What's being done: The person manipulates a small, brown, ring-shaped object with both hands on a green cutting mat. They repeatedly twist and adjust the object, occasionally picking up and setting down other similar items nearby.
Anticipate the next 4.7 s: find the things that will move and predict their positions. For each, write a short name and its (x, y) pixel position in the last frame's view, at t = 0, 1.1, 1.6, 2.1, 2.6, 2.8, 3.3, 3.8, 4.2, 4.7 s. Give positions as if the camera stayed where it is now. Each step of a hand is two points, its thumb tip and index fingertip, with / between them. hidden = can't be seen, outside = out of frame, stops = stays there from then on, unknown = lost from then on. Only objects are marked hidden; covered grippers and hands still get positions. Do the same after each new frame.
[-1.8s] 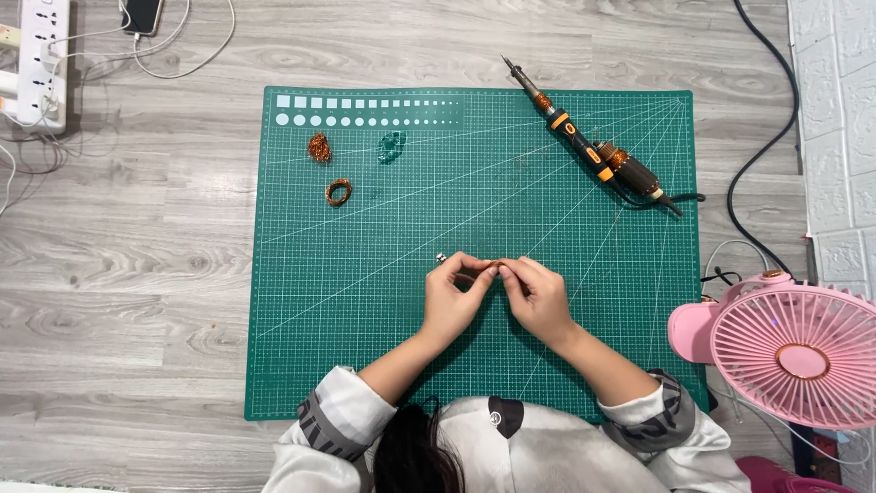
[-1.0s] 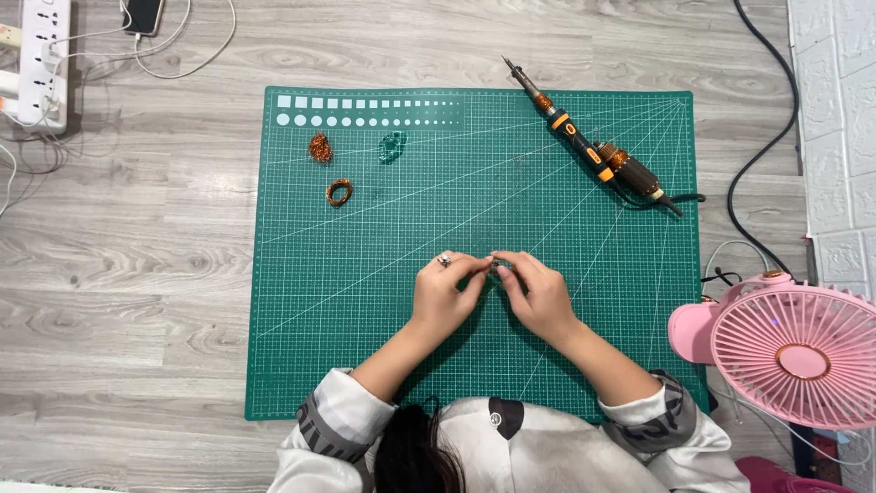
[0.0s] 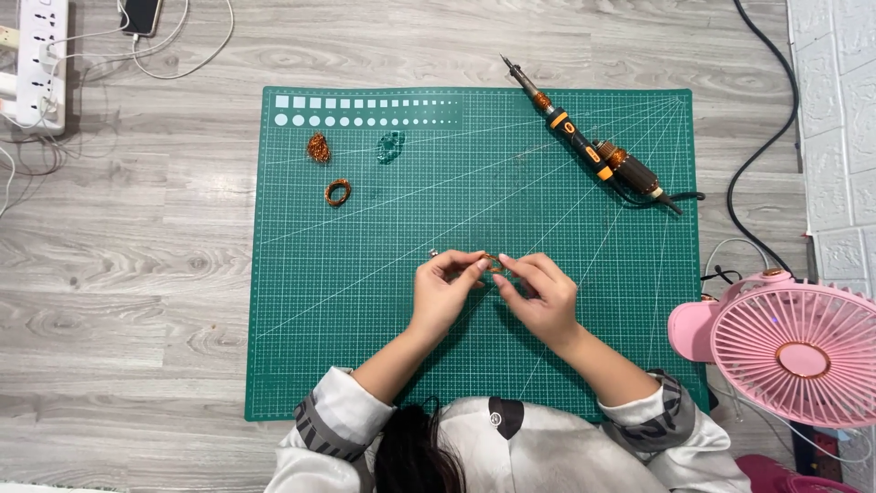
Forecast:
small brown beaded ring: (493, 263) (494, 275) (497, 271) (498, 274) (502, 278) stops
left hand: (486, 264)/(483, 256) (487, 272)/(487, 276) (494, 279)/(494, 264) (497, 280)/(495, 269) (494, 278)/(489, 272) (497, 285)/(494, 278) (490, 275)/(487, 265) (485, 271)/(483, 261) (491, 274)/(488, 266) (501, 292)/(499, 275)
right hand: (495, 272)/(501, 259) (504, 275)/(497, 272) (507, 269)/(501, 266) (508, 271)/(504, 268) (503, 275)/(498, 274) (498, 282)/(495, 275) (499, 280)/(495, 277) (506, 275)/(500, 285) (510, 276)/(507, 287) (506, 279)/(507, 289)

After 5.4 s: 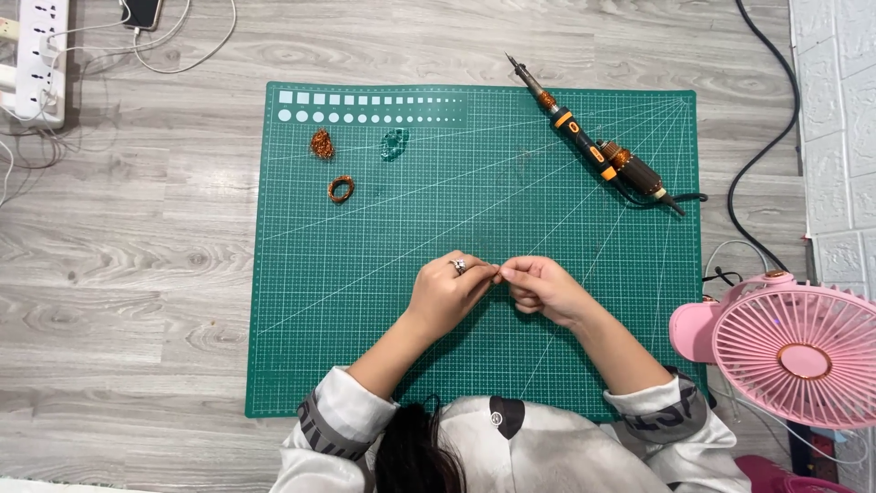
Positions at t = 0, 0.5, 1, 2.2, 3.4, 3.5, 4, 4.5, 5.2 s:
right hand: (505, 270)/(502, 278) (507, 281)/(501, 279) (504, 284)/(501, 285) (495, 281)/(492, 285) (500, 276)/(500, 279) (497, 278)/(497, 282) (489, 281)/(490, 272) stops

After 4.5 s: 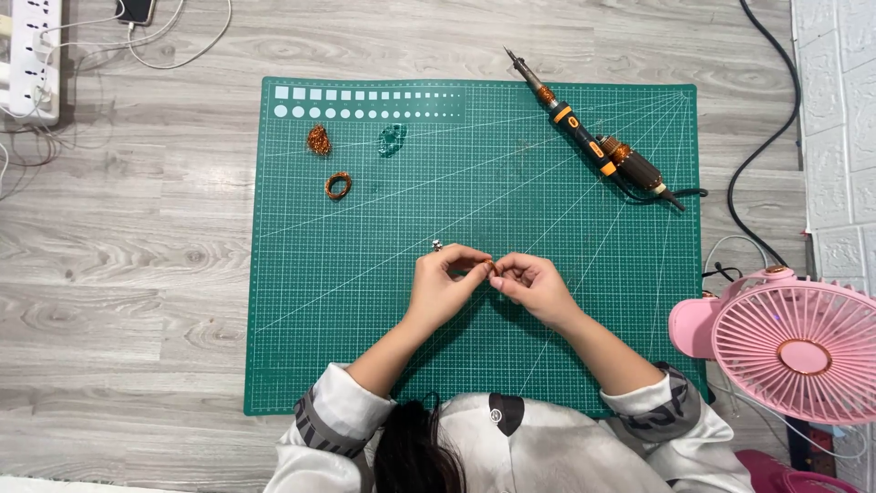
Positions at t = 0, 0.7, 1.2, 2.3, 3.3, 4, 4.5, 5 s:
left hand: (486, 267)/(488, 257) (487, 264)/(491, 259) (479, 276)/(481, 270) (493, 269)/(487, 267) (481, 255)/(486, 263) (497, 268)/(497, 262) (493, 262)/(493, 259) (481, 249)/(462, 239)
right hand: (491, 281)/(491, 276) (490, 282)/(495, 276) (493, 271)/(491, 266) (499, 270)/(493, 264) (499, 264)/(500, 257) (509, 261)/(500, 260) (500, 266)/(499, 265) (481, 282)/(480, 272)

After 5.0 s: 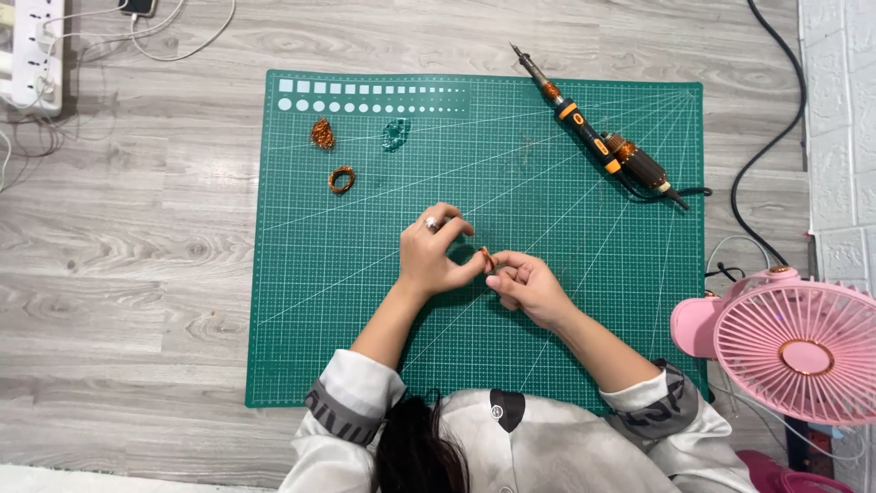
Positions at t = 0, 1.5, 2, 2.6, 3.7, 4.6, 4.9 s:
small brown beaded ring: (487, 260) (485, 257) (481, 257) (484, 255) (482, 259) (492, 252) (502, 249)
left hand: (488, 245)/(469, 235) (487, 248)/(473, 236) (482, 246)/(477, 231) (485, 245)/(477, 232) (488, 249)/(477, 234) (489, 249)/(481, 243) (495, 247)/(491, 249)
right hand: (487, 279)/(486, 269) (483, 296)/(483, 268) (477, 298)/(479, 269) (476, 294)/(482, 266) (478, 301)/(482, 271) (493, 267)/(492, 258) (503, 259)/(506, 253)

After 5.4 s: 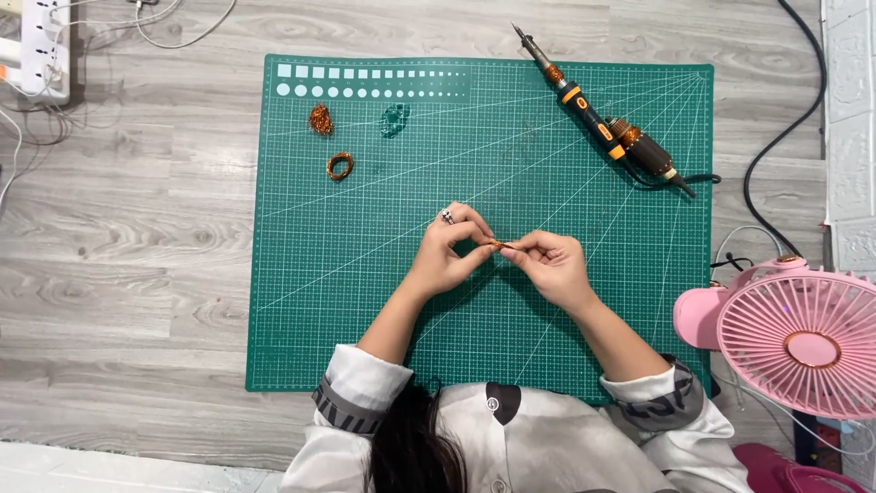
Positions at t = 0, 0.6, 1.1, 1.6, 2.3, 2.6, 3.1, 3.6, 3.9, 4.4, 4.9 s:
left hand: (495, 246)/(488, 249) (489, 251)/(484, 252) (485, 251)/(481, 248) (494, 259)/(498, 250) (484, 229)/(487, 242) (489, 235)/(494, 247) (488, 238)/(495, 247) (484, 239)/(492, 251) (480, 235)/(487, 245) (487, 242)/(490, 250) (479, 240)/(494, 251)
right hand: (506, 251)/(507, 247) (494, 269)/(497, 265) (491, 267)/(490, 265) (509, 250)/(503, 252) (512, 243)/(506, 235) (494, 273)/(494, 233) (493, 270)/(492, 236) (507, 237)/(505, 238) (500, 254)/(503, 230) (491, 258)/(489, 236) (490, 265)/(491, 239)

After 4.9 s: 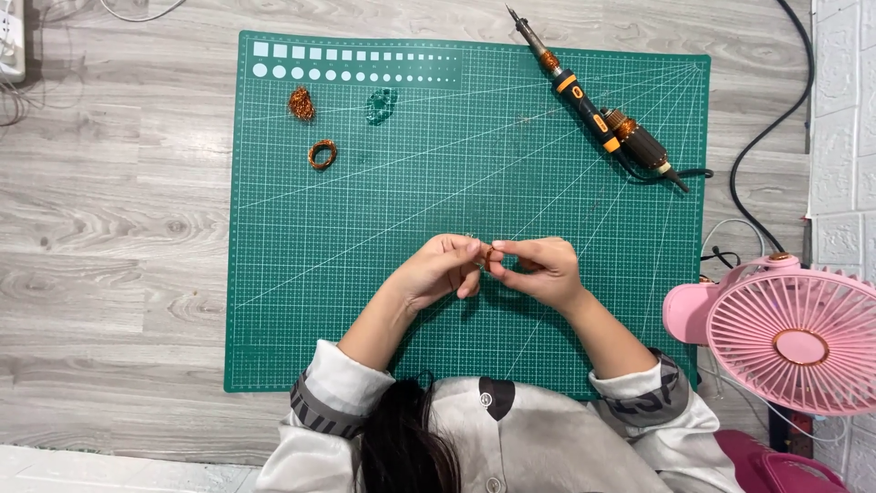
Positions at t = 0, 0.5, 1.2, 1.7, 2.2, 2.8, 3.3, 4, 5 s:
small brown beaded ring: (487, 256) (493, 253) (498, 259) (498, 257) (489, 215) (480, 229) (479, 229) (491, 220) (502, 254)
left hand: (480, 240)/(495, 252) (486, 250)/(493, 251) (489, 249)/(497, 261) (488, 251)/(496, 259) (474, 224)/(492, 202) (473, 235)/(485, 221) (472, 235)/(487, 223) (481, 235)/(492, 212) (486, 238)/(505, 253)
right hand: (491, 268)/(493, 240) (495, 265)/(498, 235) (533, 234)/(560, 267) (532, 232)/(560, 264) (498, 251)/(500, 263) (498, 252)/(501, 262) (516, 243)/(498, 245) (495, 246)/(492, 240) (513, 234)/(514, 232)

